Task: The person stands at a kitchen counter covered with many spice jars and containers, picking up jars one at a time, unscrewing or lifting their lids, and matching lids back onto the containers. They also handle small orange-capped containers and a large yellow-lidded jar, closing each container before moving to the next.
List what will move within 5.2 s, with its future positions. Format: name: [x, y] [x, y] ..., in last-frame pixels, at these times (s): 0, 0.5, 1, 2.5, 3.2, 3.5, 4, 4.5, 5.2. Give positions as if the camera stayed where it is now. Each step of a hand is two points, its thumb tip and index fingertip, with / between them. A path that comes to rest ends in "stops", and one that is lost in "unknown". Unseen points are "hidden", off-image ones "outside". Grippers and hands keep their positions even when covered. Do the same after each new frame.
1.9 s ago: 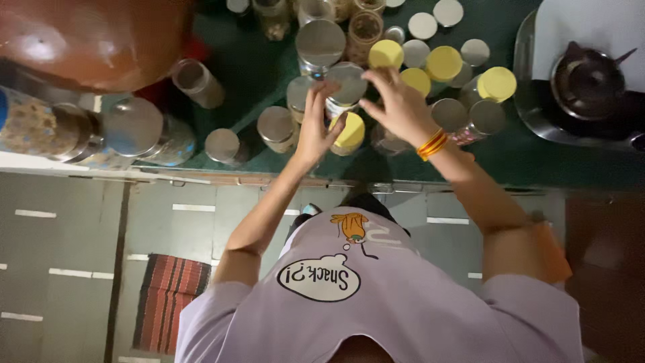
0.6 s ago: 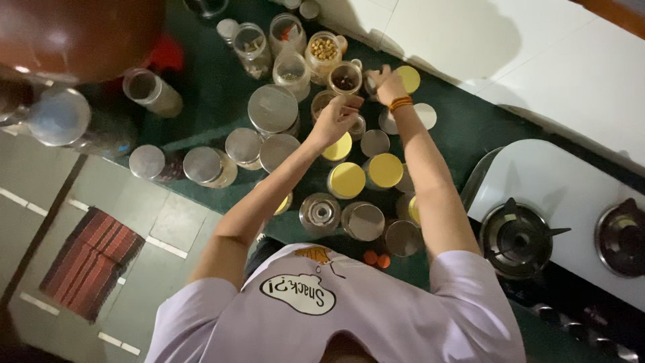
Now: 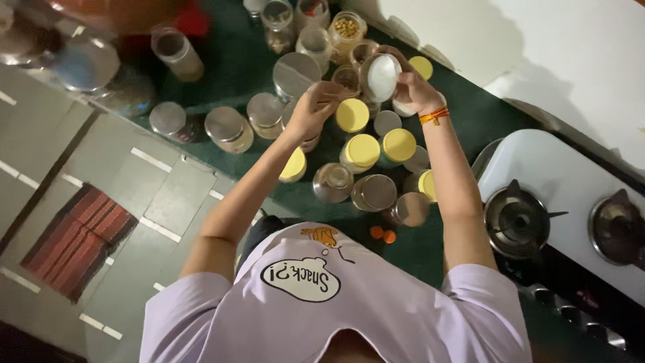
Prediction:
glass jar of beige spice: [178, 54] [178, 54] [204, 53] [254, 105] [269, 103] [274, 100] [288, 114] [285, 95] [294, 107]
steel lid with white lining: [384, 76] [299, 81] [267, 77] [252, 91] [267, 89] [272, 85] [286, 90] [287, 79] [288, 83]
left hand: [335, 105]/[339, 88] [239, 92]/[222, 70] [228, 63]/[193, 39] [278, 118]/[244, 65] [286, 120]/[269, 75] [290, 113]/[272, 73] [292, 129]/[296, 86] [307, 114]/[278, 71] [304, 116]/[291, 75]
right hand: [398, 74]/[379, 51] [317, 76]/[300, 62] [283, 68]/[267, 50] [254, 115]/[246, 78] [260, 108]/[261, 71] [260, 94]/[270, 60] [289, 112]/[270, 72] [273, 90]/[284, 52] [285, 99]/[286, 56]

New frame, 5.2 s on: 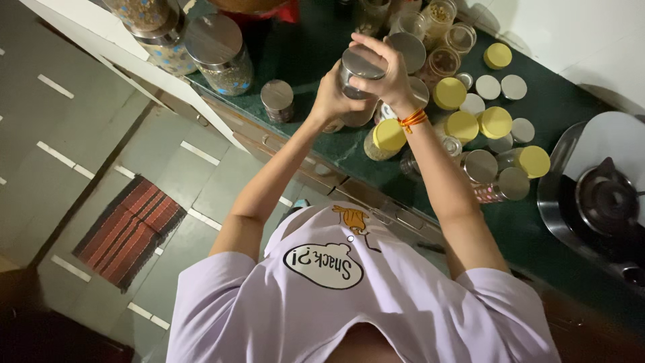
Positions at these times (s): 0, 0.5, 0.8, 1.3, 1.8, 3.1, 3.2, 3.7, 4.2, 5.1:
glass jar of beige spice: [359, 91] [353, 82] [349, 80] [326, 58] [298, 61] [305, 80] stops
steel lid with white lining: [363, 64] [356, 63] [352, 62] [327, 42] [301, 50] [305, 71] stops
steel lid with white lining: [513, 87] [513, 87] [513, 87] [513, 87] [513, 87] [513, 87] [513, 87] [513, 87] [504, 104] [526, 89]
left hand: [368, 100]/[355, 58] [369, 95]/[348, 65] [368, 92]/[345, 60] [338, 74]/[319, 27] [297, 66]/[287, 44] [394, 113]/[402, 81] [417, 124]/[426, 93] [490, 160]/[511, 137] [493, 137]/[506, 113] [484, 131]/[494, 109]
right hand: [355, 81]/[357, 37] [339, 76]/[354, 39] [336, 74]/[352, 38] [317, 69]/[331, 15] [301, 69]/[305, 27] [400, 120]/[412, 83] [416, 127]/[436, 95] [502, 138]/[526, 116] [526, 108]/[545, 88] [541, 99]/[557, 74]

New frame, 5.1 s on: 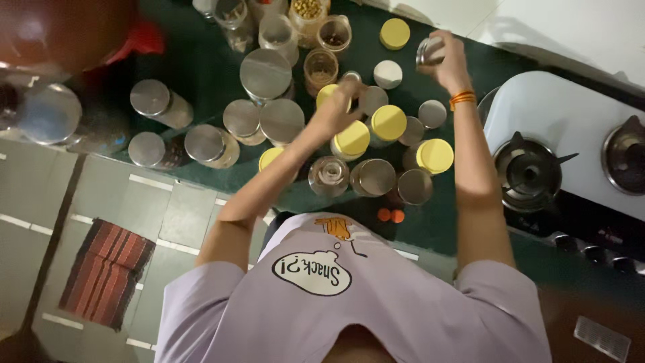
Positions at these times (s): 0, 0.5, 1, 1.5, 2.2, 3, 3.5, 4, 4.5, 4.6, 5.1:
steel lid with white lining: [429, 52] [402, 27] [411, 40] [412, 42] [382, 36] [392, 28] [360, 21] [287, 89] [279, 139] [278, 143] [283, 122]
glass jar of yellow chickpeas: [307, 14] [307, 14] [307, 14] [307, 14] [331, 17] [335, 2] [274, 38] [235, 138] [250, 162] [256, 159] [278, 132]
open glass jar of dark spice: [334, 35] [334, 35] [346, 29] [368, 41] [371, 42] stops
left hand: [363, 110]/[364, 88] [348, 43]/[333, 12] [350, 44]/[337, 33] [360, 50]/[362, 27] [319, 22]/[316, 2] outside [261, 45]/[245, 42] [235, 158]/[222, 145] [255, 183]/[246, 162] [261, 176]/[248, 149] [292, 139]/[259, 110]
right hand: [420, 65]/[430, 36] [386, 54]/[398, 11] [394, 61]/[409, 19] [394, 64]/[411, 20] [397, 25]/[385, 15] [402, 26]/[400, 8] [358, 37]/outside [247, 131]/[232, 86] [245, 177]/[223, 139] [253, 177]/[233, 141] [279, 144]/[263, 110]

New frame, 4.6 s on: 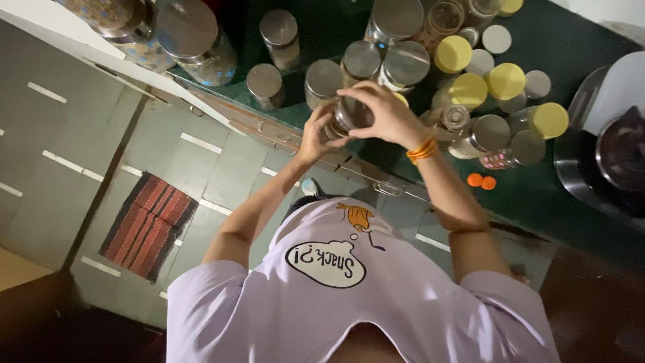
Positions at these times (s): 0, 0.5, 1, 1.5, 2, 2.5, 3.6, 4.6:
steel lid with white lining: [354, 112] [367, 89] [359, 91] [357, 103] [346, 111] [350, 104] stops
glass jar of yellow chickpeas: [340, 123] [362, 98] [358, 101] [352, 111] [340, 116] [346, 111] stops
left hand: [348, 139]/[339, 109] [374, 107]/[345, 74] [369, 115]/[355, 75] [361, 132]/[352, 93] [346, 136]/[351, 105] [350, 131]/[348, 93] [351, 131]/[344, 92] [349, 131]/[340, 90]
right hand: [351, 135]/[341, 93] [364, 110]/[357, 71] [353, 107]/[353, 71] [342, 108]/[368, 89] [340, 127]/[336, 100] [334, 107]/[356, 86] [333, 117]/[348, 87] [336, 120]/[347, 86]

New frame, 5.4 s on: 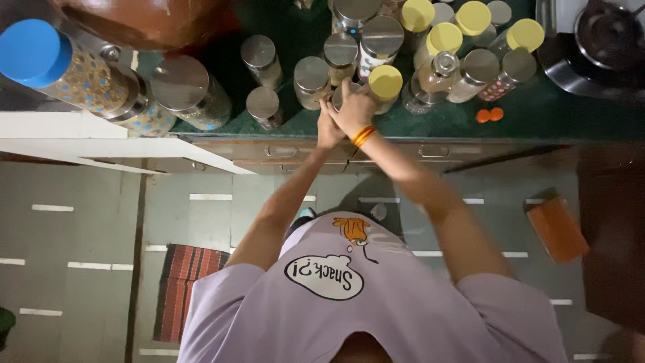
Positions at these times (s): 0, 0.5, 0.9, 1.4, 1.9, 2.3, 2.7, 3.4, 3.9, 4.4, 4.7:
steel lid with white lining: [345, 99] [347, 103] [345, 101] [347, 109] [343, 107] [341, 109] [341, 108] [344, 105] [345, 95] [383, 91] [336, 142]
glass jar of yellow chickpeas: [342, 108] [342, 108] [344, 105] [342, 114] [339, 112] [337, 115] [336, 113] [336, 110] [337, 110] [407, 101] [432, 119]
left hand: [356, 123]/[331, 92] [354, 131]/[343, 93] [354, 127]/[336, 93] [353, 134]/[348, 103] [355, 127]/[337, 97] [348, 133]/[338, 101] [345, 124]/[338, 104] [353, 128]/[337, 99] [345, 128]/[327, 103] [382, 107]/[373, 85] [458, 71]/[459, 45]
right hand: [327, 104]/[350, 76] [339, 118]/[336, 88] [331, 110]/[340, 82] [344, 125]/[334, 100] [334, 117]/[336, 92] [338, 127]/[330, 97] [332, 122]/[327, 98] [331, 115]/[336, 94] [330, 102]/[348, 77] [388, 97]/[406, 69] [475, 58]/[500, 28]

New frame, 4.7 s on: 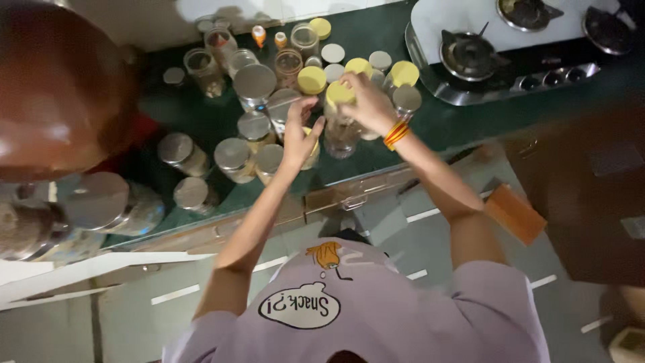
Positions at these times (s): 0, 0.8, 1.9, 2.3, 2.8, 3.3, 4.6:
small steel lid: [380, 61] [372, 71] [326, 56] [290, 55] [275, 75] [274, 82] [250, 95]
pink polka-dot glass jar: [288, 68] [288, 68] [288, 68] [288, 68] [259, 97] [255, 103] [235, 120]
left hand: [323, 118]/[315, 99] [370, 69]/[366, 52] [340, 109]/[333, 92] [256, 119]/[244, 102] [245, 107]/[241, 97] [247, 109]/[239, 95] [255, 145]/[209, 112]
right hand: [336, 103]/[345, 77] [380, 62]/[368, 55] [344, 73]/[309, 42] [290, 84]/[252, 54] [274, 100]/[245, 76] [271, 105]/[243, 79] [238, 131]/[211, 94]

